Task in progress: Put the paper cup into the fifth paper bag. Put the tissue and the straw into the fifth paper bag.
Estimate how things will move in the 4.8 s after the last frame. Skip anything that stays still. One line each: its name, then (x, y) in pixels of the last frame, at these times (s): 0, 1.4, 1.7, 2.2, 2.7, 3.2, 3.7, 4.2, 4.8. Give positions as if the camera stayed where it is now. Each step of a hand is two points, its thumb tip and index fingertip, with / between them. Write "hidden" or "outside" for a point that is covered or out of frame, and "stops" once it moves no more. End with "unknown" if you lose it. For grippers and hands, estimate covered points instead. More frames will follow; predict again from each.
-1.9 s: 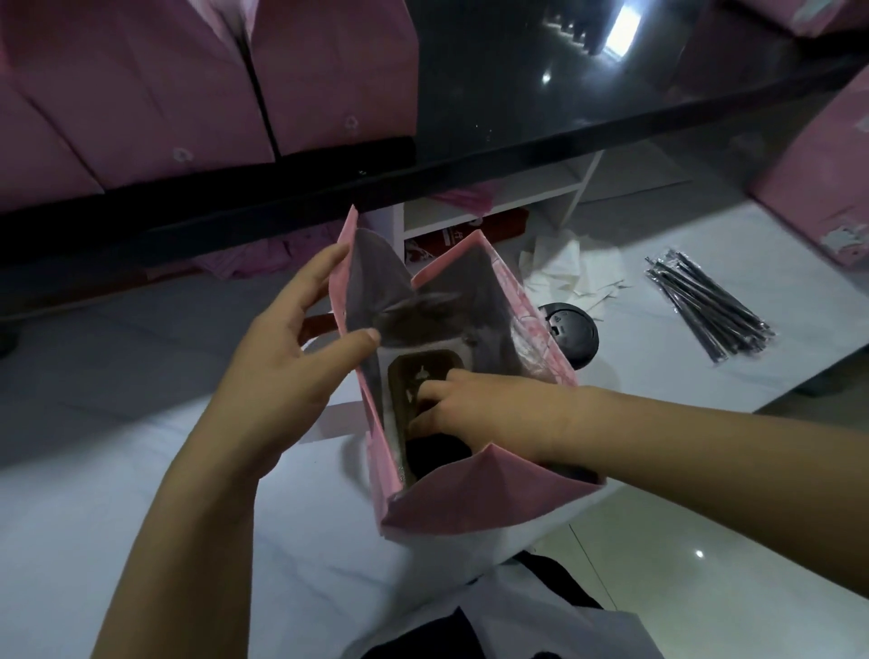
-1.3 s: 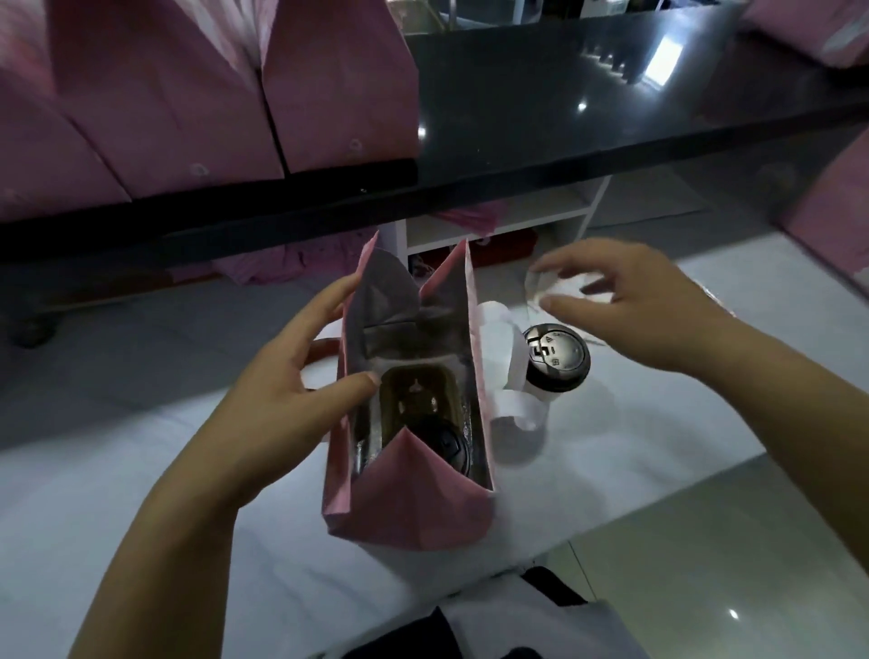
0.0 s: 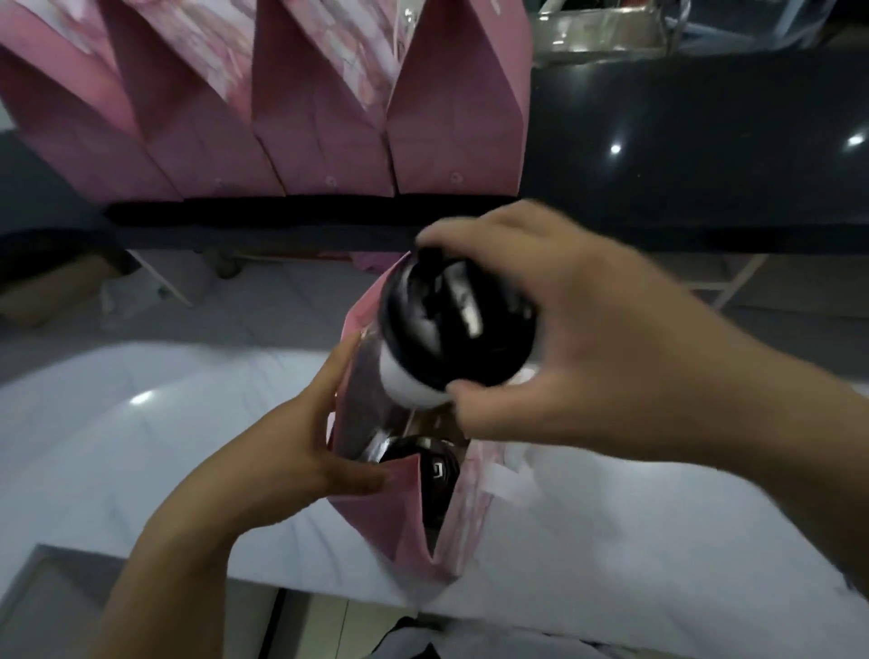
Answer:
pink cat-print paper bag: (414, 455) (415, 433) (625, 458) stops
paper cup with black lid: (452, 326) (428, 402) (404, 392) hidden hidden hidden hidden hidden hidden
white tissue: hidden hidden hidden hidden hidden hidden (686, 364) (864, 501) outside
left hand: (393, 482)/(369, 318) (316, 467)/(329, 327) (263, 466)/(333, 336) (494, 500)/(584, 352) (772, 603)/(838, 482) (697, 485)/(686, 403) (667, 382)/(674, 347) (843, 486)/(860, 482) (734, 443)/(726, 431)
right hand: (454, 395)/(421, 232) (441, 410)/(420, 382) (429, 390)/(404, 342) (665, 624)/(704, 561) outside outside outside outside outside

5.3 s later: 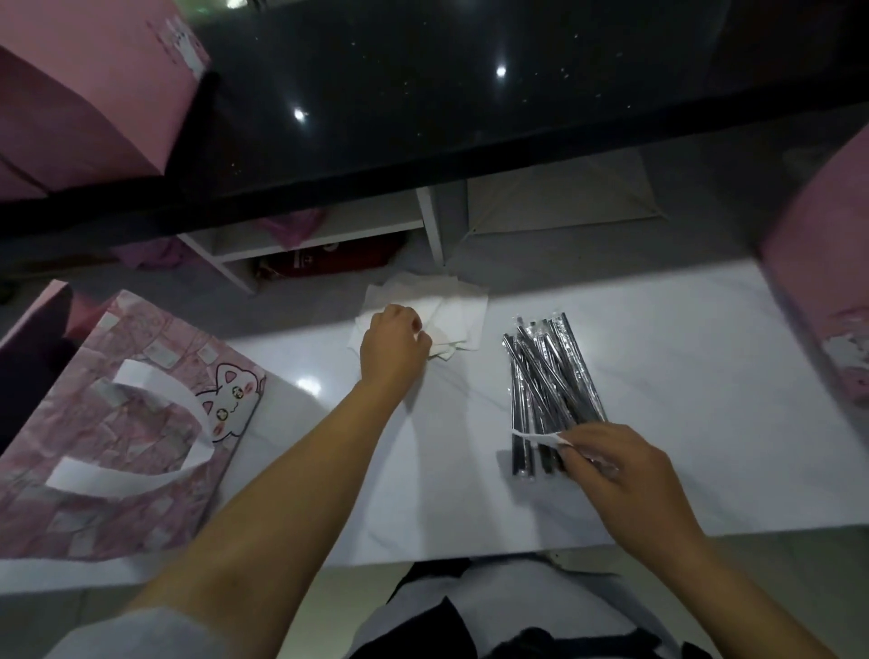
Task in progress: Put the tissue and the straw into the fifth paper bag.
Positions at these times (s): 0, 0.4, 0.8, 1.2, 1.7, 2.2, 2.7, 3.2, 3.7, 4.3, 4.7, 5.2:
white tissue: (543, 438) (514, 443) (463, 449) (465, 446) (501, 446) (441, 432) (442, 406) (458, 398) (448, 401) (456, 423) (464, 414) (490, 422)
white tissue: (424, 333) (447, 370) (452, 449) (460, 447) (501, 449) (441, 432) (442, 406) (458, 398) (448, 401) (456, 423) (464, 414) (490, 422)
pair of wrapped black straws: hidden hidden hidden hidden hidden (582, 380) (577, 365) (583, 364) (556, 366) (509, 402) (475, 419) (489, 435)
left hand: (419, 332)/(416, 328) (437, 377)/(437, 374) (430, 445)/(438, 441) (449, 457)/(441, 447) (468, 450)/(465, 438) (425, 425)/(428, 407) (425, 411)/(426, 394) (441, 399)/(438, 383) (434, 407)/(440, 386) (435, 418)/(457, 394) (453, 410)/(470, 397) (480, 408)/(488, 391)
right hand: (563, 456)/(552, 444) (546, 439)/(540, 432) (484, 420)/(473, 414) (475, 415)/(469, 376) (519, 443)/(517, 431) (571, 402)/(582, 387) (591, 385)/(585, 393) (594, 408)/(579, 393) (582, 389)/(567, 388) (513, 436)/(497, 429) (474, 452)/(470, 452) (487, 472)/(487, 427)

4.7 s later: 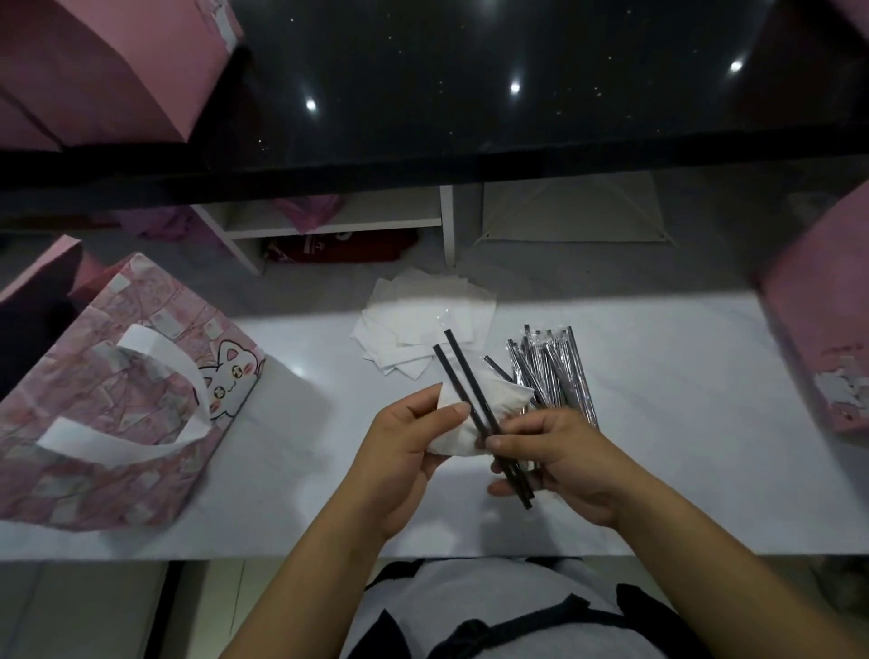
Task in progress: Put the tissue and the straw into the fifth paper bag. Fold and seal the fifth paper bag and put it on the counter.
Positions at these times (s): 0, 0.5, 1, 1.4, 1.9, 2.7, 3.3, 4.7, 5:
pink cat-print paper bag: (119, 394) (119, 394) (119, 394) (119, 394) (119, 394) outside (24, 407) (137, 387) (139, 384)
white tissue: (475, 412) (500, 422) (520, 405) (513, 426) (416, 454) outside (3, 357) hidden hidden
white tissue: (475, 412) (500, 422) (520, 405) (513, 426) (416, 454) outside (3, 357) hidden hidden
pair of wrapped black straws: (485, 419) (498, 435) (513, 421) (505, 440) (401, 457) outside outside hidden hidden
left hand: (467, 406)/(483, 395) (494, 407)/(501, 392) (476, 408)/(503, 386) (500, 437)/(508, 422) (407, 444)/(398, 430) outside outside outside (56, 564)/(35, 485)
right hand: (483, 451)/(477, 451) (493, 471)/(493, 428) (521, 443)/(516, 436) (513, 466)/(504, 458) (408, 460)/(406, 442) outside (21, 328)/(19, 344) (200, 267)/(179, 308) (195, 303)/(165, 339)

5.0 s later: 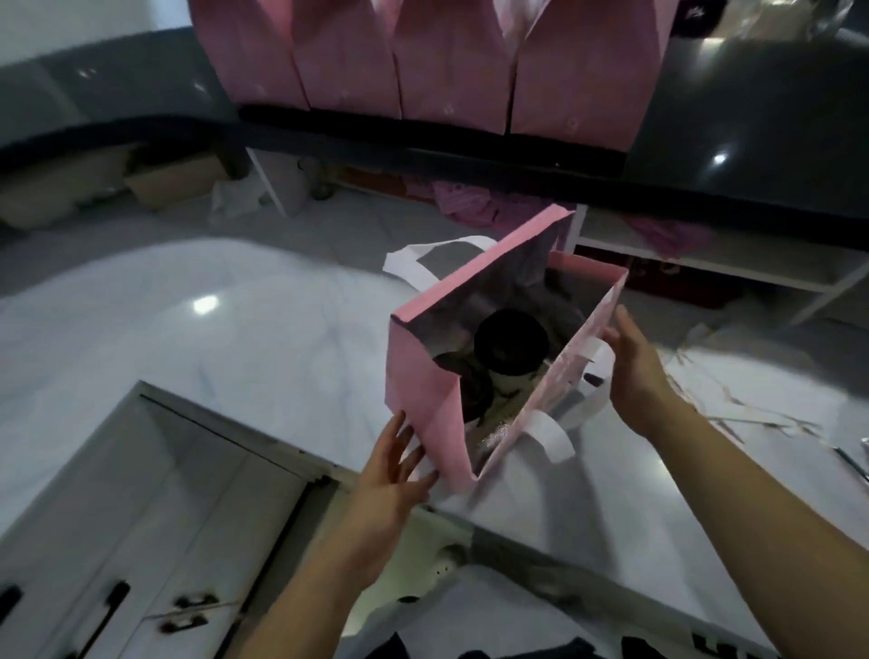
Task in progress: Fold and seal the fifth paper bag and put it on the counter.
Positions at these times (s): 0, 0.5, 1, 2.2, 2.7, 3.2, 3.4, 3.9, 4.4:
pink cat-print paper bag: (500, 353) (582, 388) (690, 466) (746, 472) (746, 476) (725, 486) (730, 498) (760, 534) (750, 498)
left hand: (429, 493)/(413, 413) (538, 489)/(499, 424) (618, 502)/(590, 449) (684, 376)/(673, 366) (682, 357)/(680, 345) (654, 364)/(633, 316) (642, 369)/(668, 359) (656, 407)/(695, 408) (650, 415)/(689, 413)
right hand: (613, 300)/(565, 324) (735, 374)/(670, 362) (823, 548)/(801, 502) outside outside outside outside outside outside

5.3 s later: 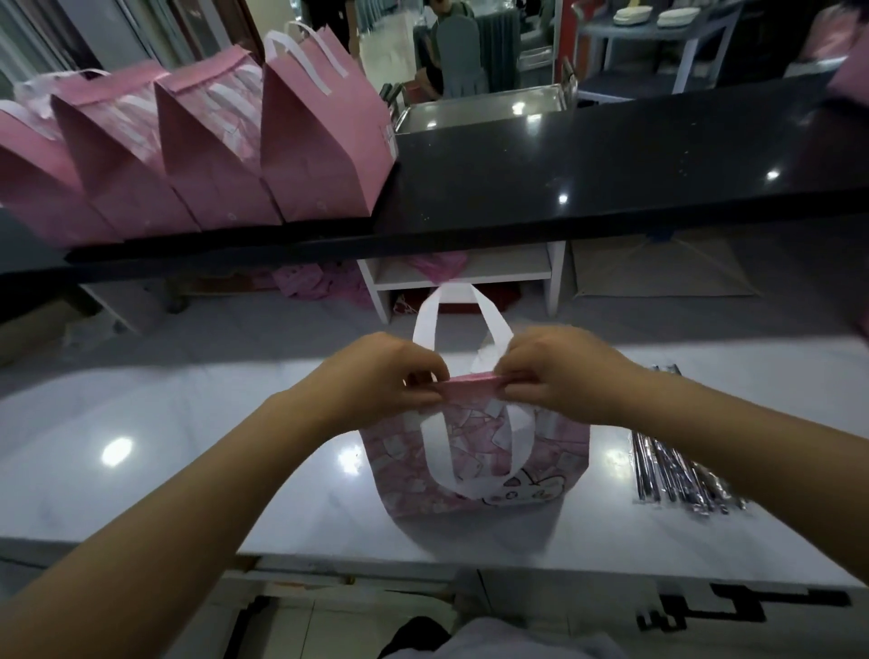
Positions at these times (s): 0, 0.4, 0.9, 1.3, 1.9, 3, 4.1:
pink cat-print paper bag: (475, 438) (464, 432) (403, 420) (404, 404) (409, 405) (401, 410) (404, 426)
left hand: (441, 394)/(445, 382) (352, 394)/(359, 386) (371, 462)/(359, 434) (373, 525)/(353, 491) (373, 491)/(371, 493) (308, 388)/(320, 378) (326, 403)/(328, 407)
right hand: (492, 388)/(493, 384) (544, 360)/(540, 361) (419, 313)/(405, 308) (491, 445)/(494, 435) (466, 460)/(484, 480) (434, 500)/(437, 487) (470, 504)/(460, 506)

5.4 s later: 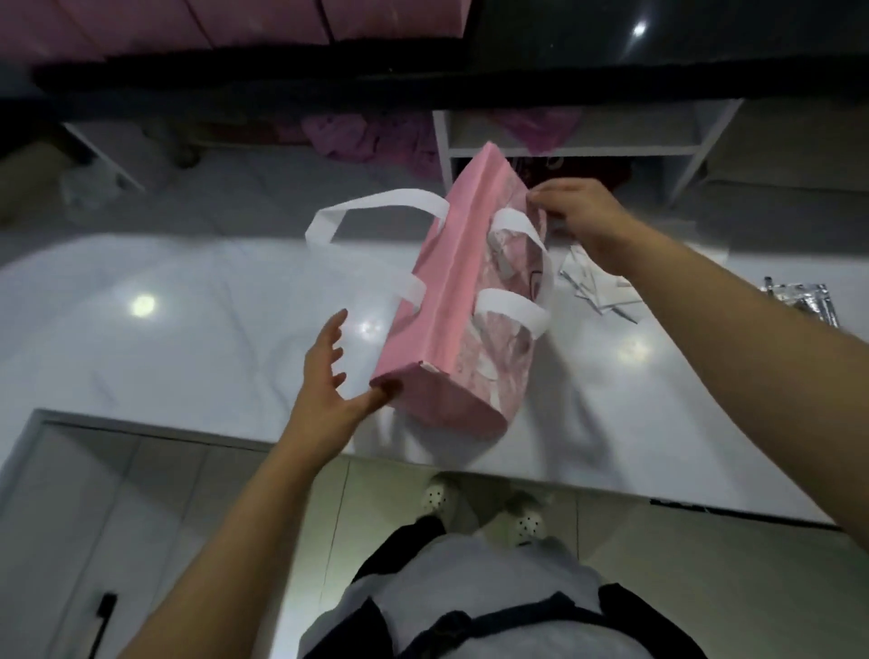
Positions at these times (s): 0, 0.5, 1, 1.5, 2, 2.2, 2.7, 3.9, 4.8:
pink cat-print paper bag: (464, 299) (480, 308) (481, 332) (480, 330) (441, 312) (441, 312) (391, 320) outside outside
left hand: (396, 381)/(342, 310) (392, 420)/(394, 397) (381, 401)/(381, 389) (356, 356)/(366, 343) (350, 248)/(349, 234) (345, 306)/(351, 288) (325, 331)/(350, 315) outside outside
right hand: (530, 201)/(522, 208) (592, 293)/(600, 291) (600, 352)/(604, 347) (583, 396)/(585, 393) (557, 418)/(542, 418) (591, 335)/(581, 318) (470, 332)/(455, 330) outside outside

